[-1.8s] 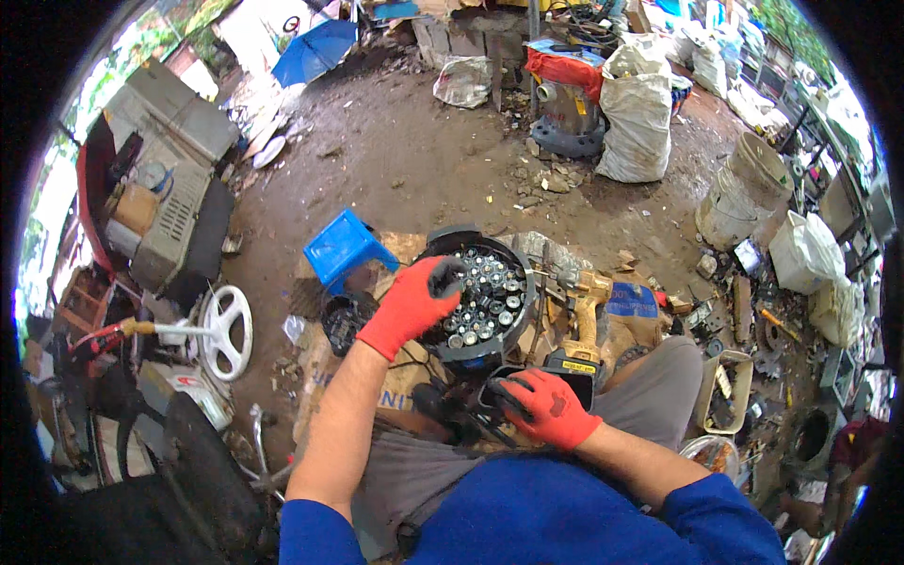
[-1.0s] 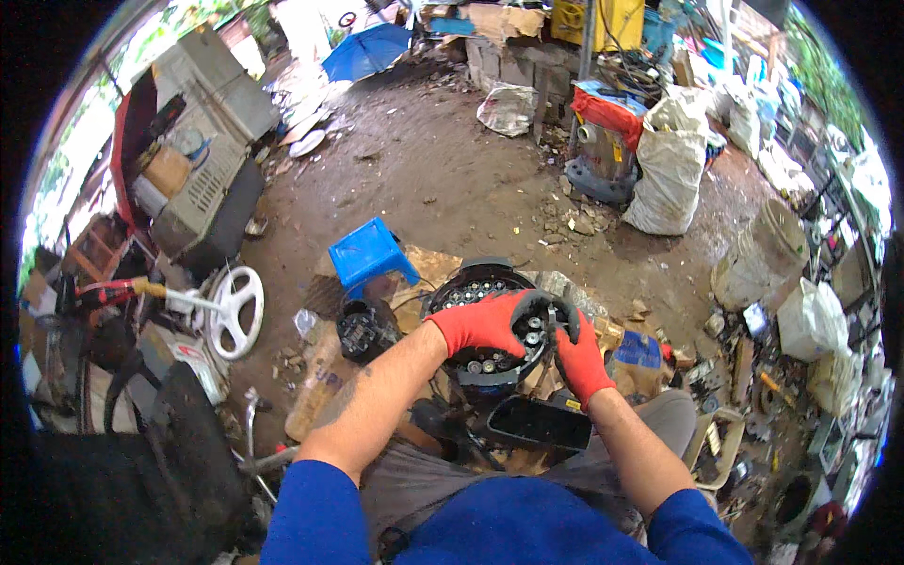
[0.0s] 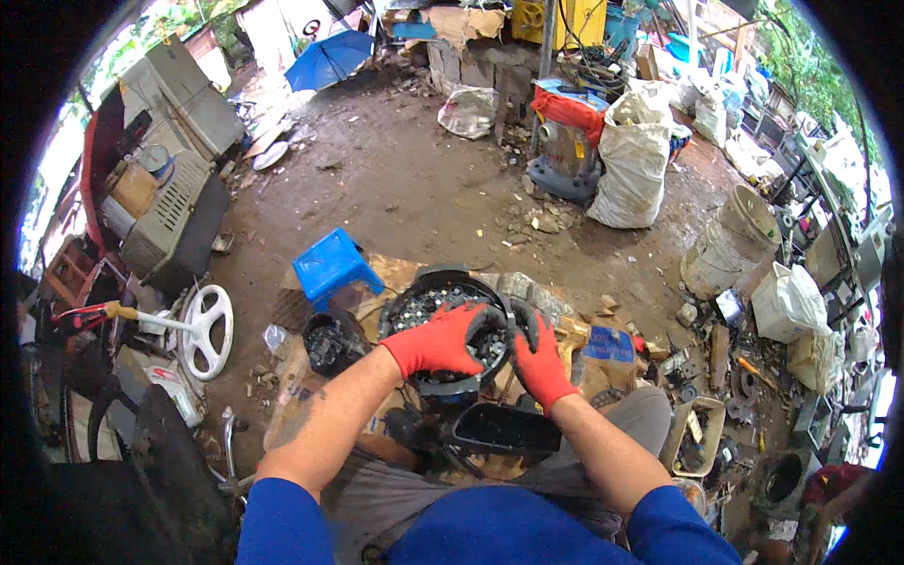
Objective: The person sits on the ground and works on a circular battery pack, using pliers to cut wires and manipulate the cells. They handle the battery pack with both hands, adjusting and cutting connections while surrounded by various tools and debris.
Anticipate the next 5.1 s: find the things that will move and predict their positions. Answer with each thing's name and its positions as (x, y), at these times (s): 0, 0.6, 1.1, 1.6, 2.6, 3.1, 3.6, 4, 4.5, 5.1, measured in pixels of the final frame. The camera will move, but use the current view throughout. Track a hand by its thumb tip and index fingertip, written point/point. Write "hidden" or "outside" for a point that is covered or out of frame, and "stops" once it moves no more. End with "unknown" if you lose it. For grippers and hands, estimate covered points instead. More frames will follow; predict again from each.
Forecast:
left hand: (486, 369)/(499, 316) (483, 370)/(502, 319) (482, 358)/(496, 315) (482, 360)/(494, 324) (446, 354)/(444, 311) (444, 355)/(445, 316) (444, 358)/(450, 319) (439, 357)/(449, 324) (441, 360)/(464, 337) (428, 311)/(425, 282)
right hand: (514, 334)/(526, 303) (512, 332)/(523, 302) (511, 336)/(524, 306) (512, 338)/(526, 307) (484, 365)/(496, 339) (482, 356)/(475, 332) (483, 369)/(468, 340) (484, 364)/(478, 327) (513, 397)/(521, 356) (511, 368)/(517, 327)

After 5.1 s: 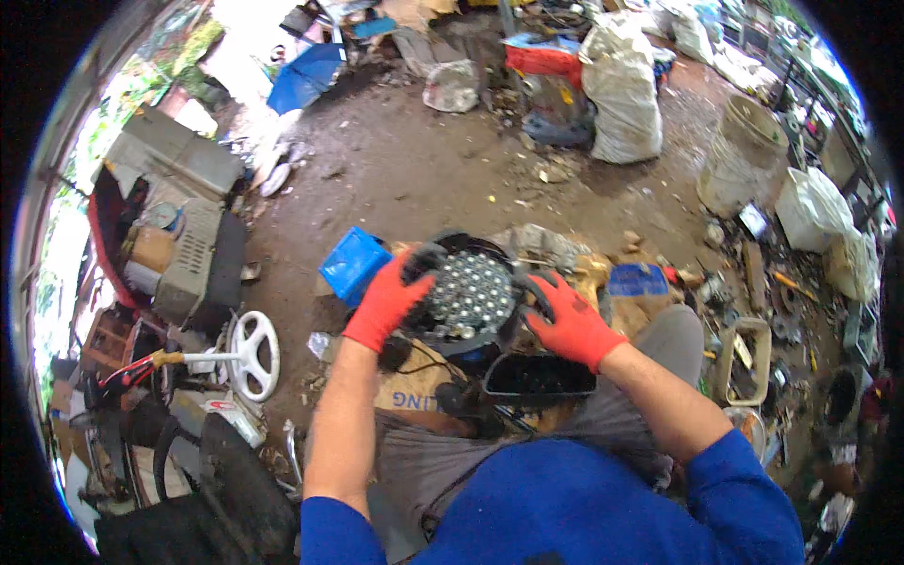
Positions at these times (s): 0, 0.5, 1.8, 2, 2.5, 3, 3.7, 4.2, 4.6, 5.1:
black rectangular plastic container: (540, 377) (540, 377) (562, 378) (564, 378) (553, 376) stops
left hand: (435, 278)/(428, 253) (529, 375)/(536, 341) (536, 412)/(553, 379) (537, 410)/(555, 376) (430, 345)/(418, 320) (433, 336)/(425, 312) (431, 326)/(426, 317) (435, 318)/(430, 313) (430, 321)/(426, 306) (437, 295)/(436, 270)
right hand: (526, 316)/(525, 276) (531, 297)/(523, 269) (442, 331)/(422, 305) (450, 324)/(427, 294) (471, 312)/(447, 287) (493, 310)/(456, 292) (474, 278)/(464, 263) (473, 251)/(465, 250) (481, 235)/(468, 244) (470, 310)/(473, 287)

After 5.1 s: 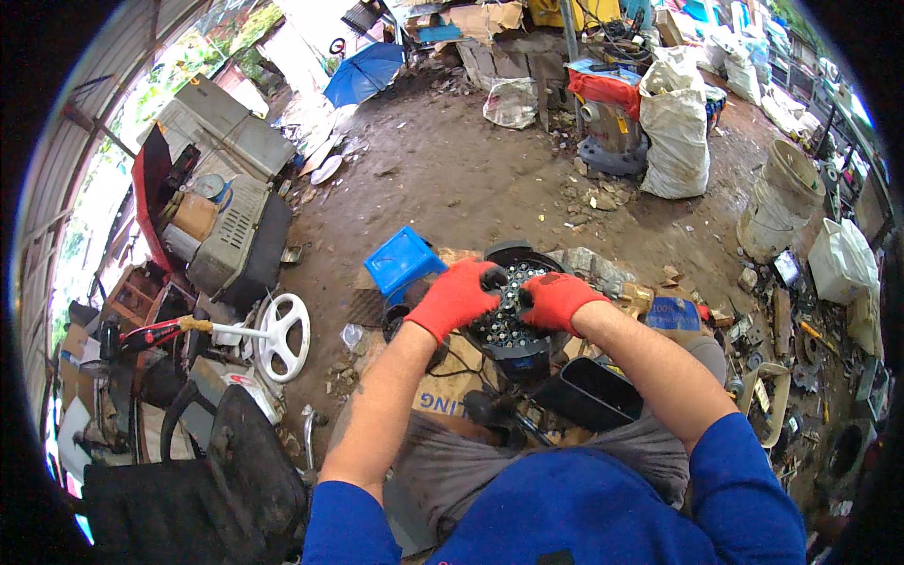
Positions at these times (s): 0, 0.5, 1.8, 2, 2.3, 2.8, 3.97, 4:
left hand: (497, 300)/(499, 276) (505, 334)/(518, 301) (533, 355)/(545, 332) (598, 438)/(623, 417) (608, 443)/(631, 422) (539, 386)/(555, 358) (464, 298)/(468, 282) (464, 296)/(468, 282)
right hand: (525, 319)/(529, 298) (568, 264)/(550, 265) (622, 368)/(597, 375) (611, 383)/(584, 388) (630, 377)/(609, 373) (601, 401)/(600, 376) (480, 279)/(495, 269) (479, 279)/(494, 269)

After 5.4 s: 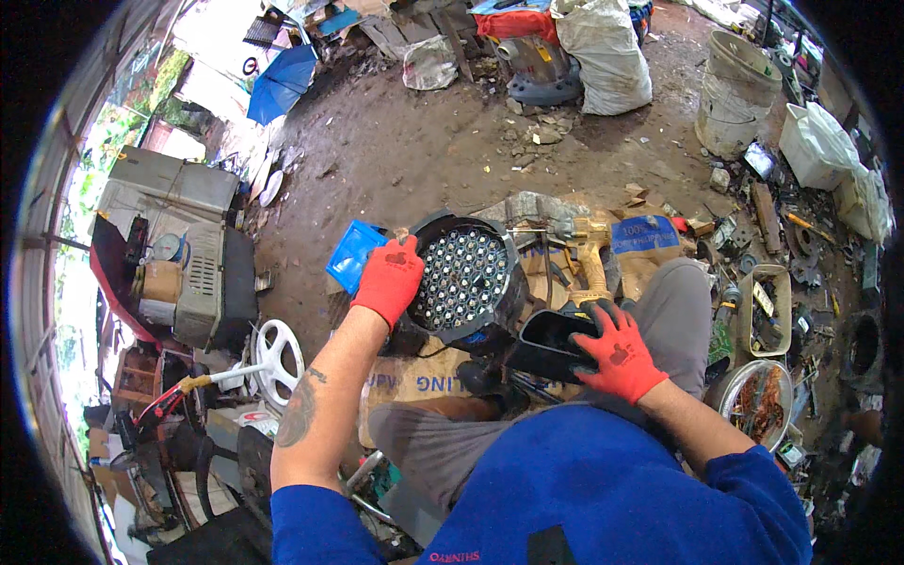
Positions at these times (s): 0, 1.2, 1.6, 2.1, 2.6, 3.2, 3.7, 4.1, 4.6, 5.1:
round black housing with cell array: (459, 278) (410, 337) (410, 337) (452, 288) (467, 277) (462, 278) (465, 281) (464, 273) (446, 298) (443, 323)
black rectangular plastic container: (557, 347) (547, 383) (345, 463) (416, 513) (408, 503) (379, 499) stops
left hand: (403, 273)/(406, 263) (533, 415)/(523, 374) (383, 487)/(329, 449) (431, 522)/(399, 533) (395, 495)/(359, 501) (469, 310)/(406, 284) (459, 315)/(424, 286) (446, 284)/(437, 262) (428, 299)/(429, 281) (429, 317)/(429, 299)
right hand: (579, 374)/(575, 336) (582, 393)/(563, 369) (423, 440)/(372, 424) (456, 249)/(449, 231) (469, 273)/(471, 254) (476, 265)/(466, 260) (497, 228)/(489, 219) (756, 275)/(750, 266) (673, 284)/(668, 276) (602, 277)/(595, 269)

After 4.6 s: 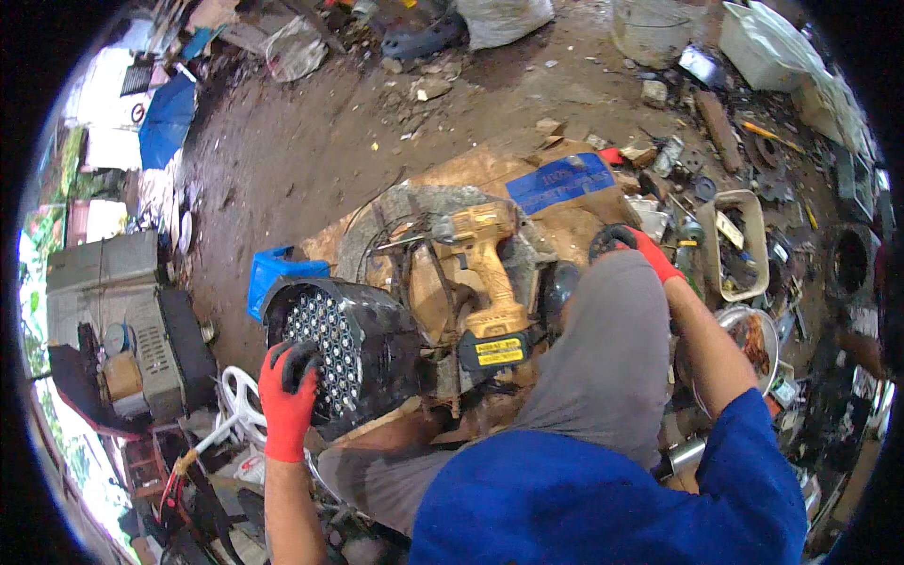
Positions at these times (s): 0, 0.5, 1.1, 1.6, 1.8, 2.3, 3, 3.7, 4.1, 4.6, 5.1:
round black housing with cell array: (336, 353) (343, 381) (351, 360) (340, 351) (338, 350) (346, 333) (351, 366) (362, 384) (368, 384) stops
yellow-handled cutting pliers: hidden hidden hidden hidden hidden (547, 184) (453, 397) (428, 406) (409, 408) stops
left hand: (311, 374)/(304, 355) (317, 396)/(310, 377) (302, 386)/(296, 358) (301, 372)/(284, 348) (287, 365)/(280, 345) (311, 368)/(275, 350) (349, 426)/(304, 416) (369, 444)/(314, 435) (373, 446)/(315, 437) (382, 452)/(321, 444) (383, 453)/(322, 444)
right hand: (610, 246)/(603, 235) (526, 240)/(517, 231) (545, 241)/(530, 228) (544, 230)/(538, 228) (596, 203)/(588, 202) (733, 319)/(600, 232) (546, 443)/(493, 440) (483, 480)/(472, 428) (474, 462)/(434, 434) (475, 456)/(440, 434) (474, 450)/(441, 432)

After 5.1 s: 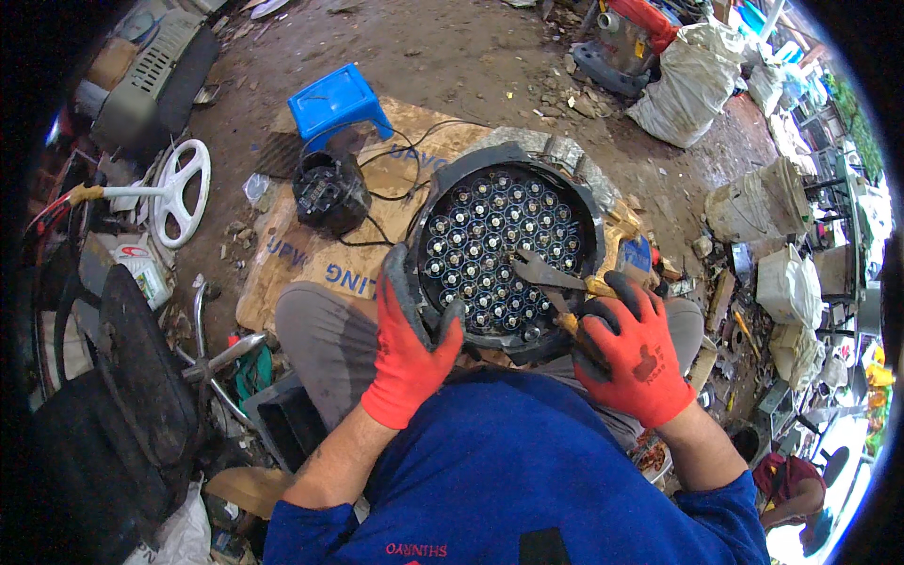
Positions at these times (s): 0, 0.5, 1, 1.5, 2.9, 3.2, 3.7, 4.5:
round black housing with cell array: (503, 251) (505, 250) (504, 247) (507, 244) (529, 221) (524, 200) (512, 187) (512, 185)
yellow-handled cutting pliers: (558, 287) (556, 285) (557, 274) (562, 258) (583, 153) (601, 144) (564, 135) (559, 130)
left hand: (453, 318)/(396, 259) (451, 312)/(397, 253) (448, 310)/(393, 249) (454, 302)/(401, 241) (465, 197)/(446, 144) (462, 192)/(465, 137) (501, 175)/(504, 146) (494, 170)/(513, 144)
right hand: (586, 360)/(586, 326) (585, 361)/(585, 322) (600, 339)/(602, 277) (623, 293)/(599, 229) (620, 149)/(590, 116) (604, 183)/(625, 145) (572, 176)/(597, 138) (568, 173)/(590, 137)

